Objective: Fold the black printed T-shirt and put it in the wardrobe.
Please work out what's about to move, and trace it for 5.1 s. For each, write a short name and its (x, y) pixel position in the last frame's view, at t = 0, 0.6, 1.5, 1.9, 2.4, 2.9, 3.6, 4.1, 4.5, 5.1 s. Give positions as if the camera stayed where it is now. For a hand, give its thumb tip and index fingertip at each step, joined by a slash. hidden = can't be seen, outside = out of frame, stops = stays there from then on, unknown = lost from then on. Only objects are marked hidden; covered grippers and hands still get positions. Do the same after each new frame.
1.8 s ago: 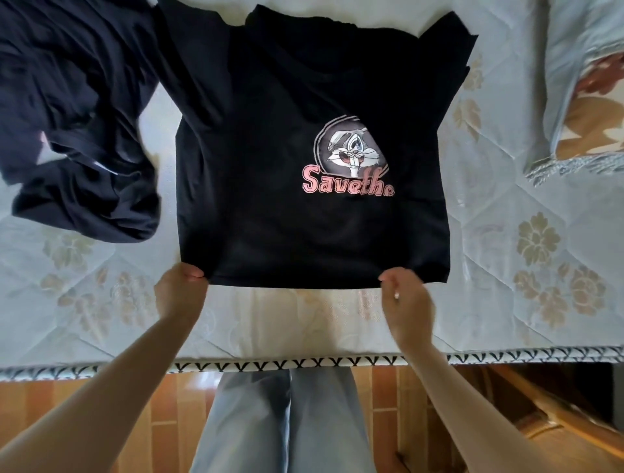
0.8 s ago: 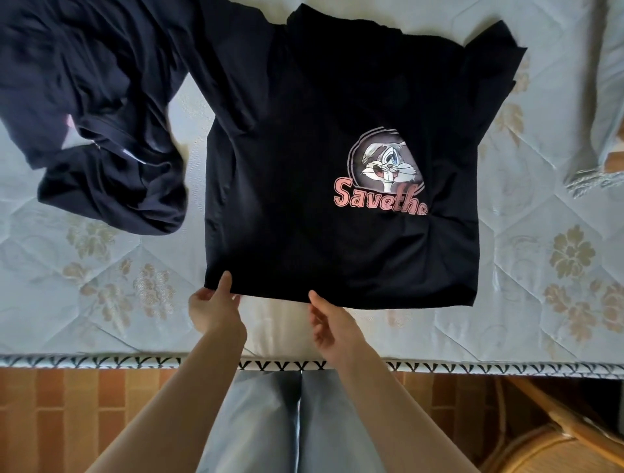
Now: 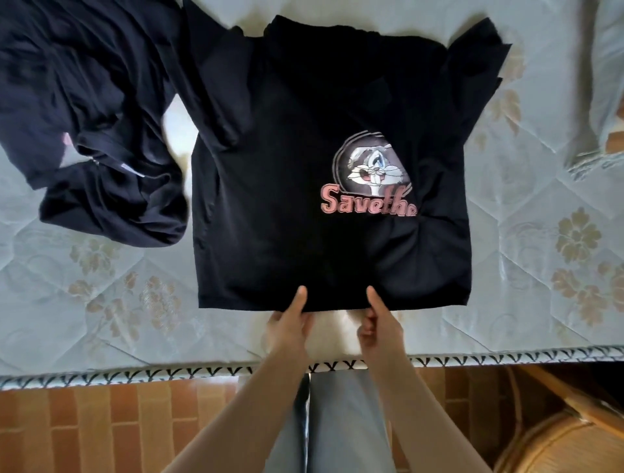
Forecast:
black T-shirt with cartoon rabbit print: (331, 174) (329, 181) (336, 172) (343, 165) (349, 163) (353, 165) (371, 158) (380, 143) (346, 167) (338, 170)
left hand: (307, 290)/(307, 298) (379, 317)/(388, 328) (473, 110)/(466, 78) (481, 75)/(470, 38) (505, 85)/(489, 89) (529, 89)/(513, 81) (563, 68)/(570, 65) (440, 46)/(466, 31) (398, 66)/(395, 71) (444, 58)/(451, 47)
right hand: (361, 292)/(368, 307) (448, 305)/(437, 320) (480, 104)/(493, 98) (491, 84)/(489, 100) (538, 142)/(537, 149) (527, 173)/(521, 185) (550, 167)/(543, 171) (482, 136)/(476, 126) (453, 155)/(452, 139) (458, 166)/(457, 161)

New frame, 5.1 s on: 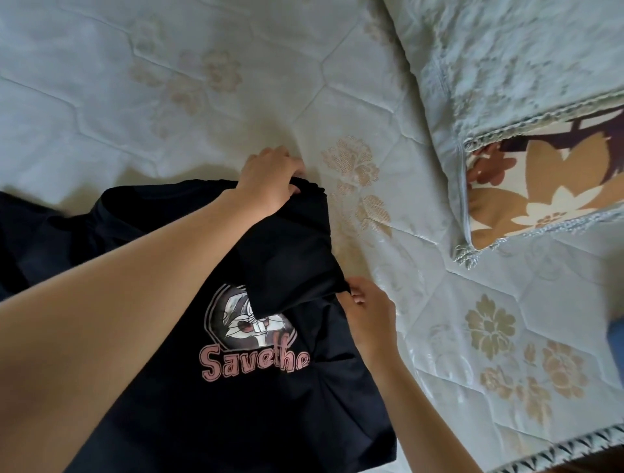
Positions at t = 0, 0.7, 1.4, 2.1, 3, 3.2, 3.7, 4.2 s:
black T-shirt with cartoon rabbit print: (200, 336) (212, 320) (215, 319) (213, 323) stops
left hand: (296, 182)/(302, 168) (298, 157)/(297, 156) (323, 164)/(341, 163) (316, 188)/(304, 189) (185, 181)/(168, 178) (151, 188)/(151, 181) (147, 179)/(145, 174) (121, 172)/(145, 176)
right hand: (341, 288)/(335, 285) (375, 282)/(371, 284) (373, 286)/(365, 288) (362, 302)/(370, 319) (258, 173)/(264, 163) (274, 158)/(278, 163) (236, 216)/(233, 206) (257, 199)/(250, 193)

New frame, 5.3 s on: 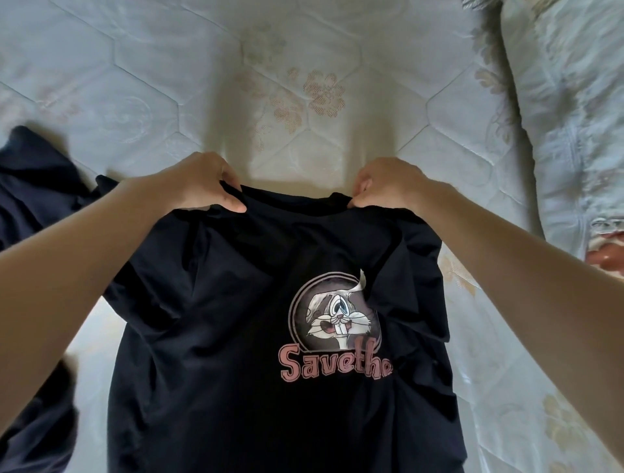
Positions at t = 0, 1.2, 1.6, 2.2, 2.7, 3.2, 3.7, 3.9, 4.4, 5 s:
black T-shirt with cartoon rabbit print: (283, 341) (281, 337) (283, 334) (284, 328) (285, 331) (288, 329) (300, 332) (297, 332) (305, 335) (285, 333)
left hand: (246, 211)/(243, 202) (245, 185)/(260, 168) (410, 254)/(371, 258) (512, 302)/(504, 305) (489, 283)/(501, 297) (442, 299)/(457, 285) (422, 253)/(428, 240) (410, 261)/(411, 232) (430, 278)/(422, 244) (333, 295)/(344, 303)
right hand: (349, 207)/(354, 201) (391, 180)/(391, 171) (424, 224)/(406, 207) (469, 212)/(461, 209) (455, 217)/(456, 232) (541, 236)/(539, 253) (613, 237)/(595, 245) (616, 244)/(596, 251) (478, 204)/(456, 186) (412, 308)/(430, 293)

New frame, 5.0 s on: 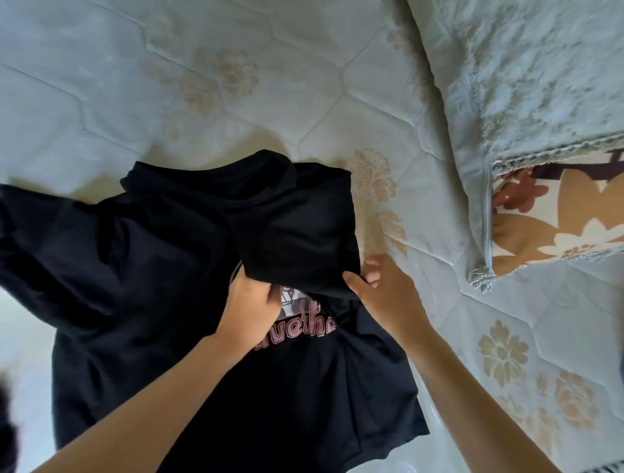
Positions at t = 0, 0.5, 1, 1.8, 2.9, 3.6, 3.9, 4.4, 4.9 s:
black T-shirt with cartoon rabbit print: (224, 317) (223, 317) (222, 321) (221, 320) (221, 317) (229, 325) (230, 332) stops
left hand: (265, 272)/(277, 279) (283, 266)/(286, 265) (289, 282)/(293, 279) (262, 236)/(266, 220) (359, 208)/(360, 174) (301, 217)/(304, 178) (206, 258)/(211, 215) (5, 313)/outside (11, 272)/(5, 268)
right hand: (344, 274)/(363, 258) (375, 278)/(367, 258) (372, 300)/(369, 262) (381, 305)/(363, 286) (389, 301)/(374, 293) (276, 275)/(307, 238) (263, 246)/(277, 250) (10, 217)/(2, 203) (21, 197)/(14, 204)

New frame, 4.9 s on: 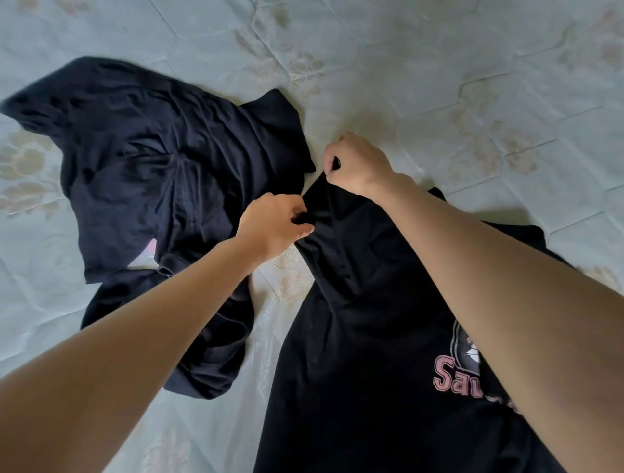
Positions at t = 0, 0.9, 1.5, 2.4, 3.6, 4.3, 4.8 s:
black T-shirt with cartoon rabbit print: (419, 361) (422, 361) (416, 360) (431, 366) stops
left hand: (311, 224)/(305, 217) (271, 254)/(265, 242) (261, 254)/(236, 260) (383, 294)/(378, 283) (368, 309)/(364, 310) (364, 291)/(368, 293) (353, 307)/(356, 303)
right hand: (336, 170)/(326, 172) (321, 182)/(297, 191) (287, 166)/(266, 174) (409, 185)/(407, 180) (445, 252)/(447, 258) (423, 322)/(447, 338) (431, 322)/(441, 336)

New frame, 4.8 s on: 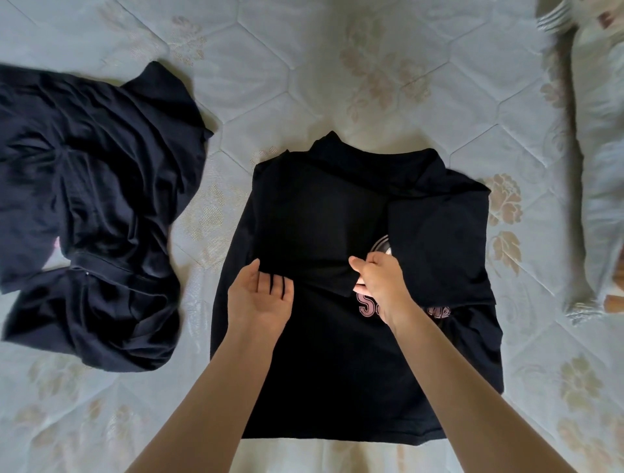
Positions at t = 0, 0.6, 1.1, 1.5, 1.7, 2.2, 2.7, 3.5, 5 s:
black T-shirt with cartoon rabbit print: (359, 295) (357, 292) (359, 289) (359, 288) (359, 288) (359, 288) (365, 287) (361, 231) (363, 203)
left hand: (268, 258)/(271, 253) (307, 218)/(314, 191) (302, 205)/(294, 173) (324, 346)/(324, 307) (320, 423)/(326, 364) (264, 424)/(311, 390) (245, 422)/(269, 421) (232, 155)/(250, 167) (319, 271)/(314, 237)
right hand: (351, 257)/(360, 267) (317, 223)/(321, 199) (321, 222)/(334, 192) (336, 335)/(343, 297) (359, 424)/(362, 375) (446, 427)/(425, 397) (479, 447)/(467, 433) (510, 210)/(495, 210) (386, 259)/(393, 231)

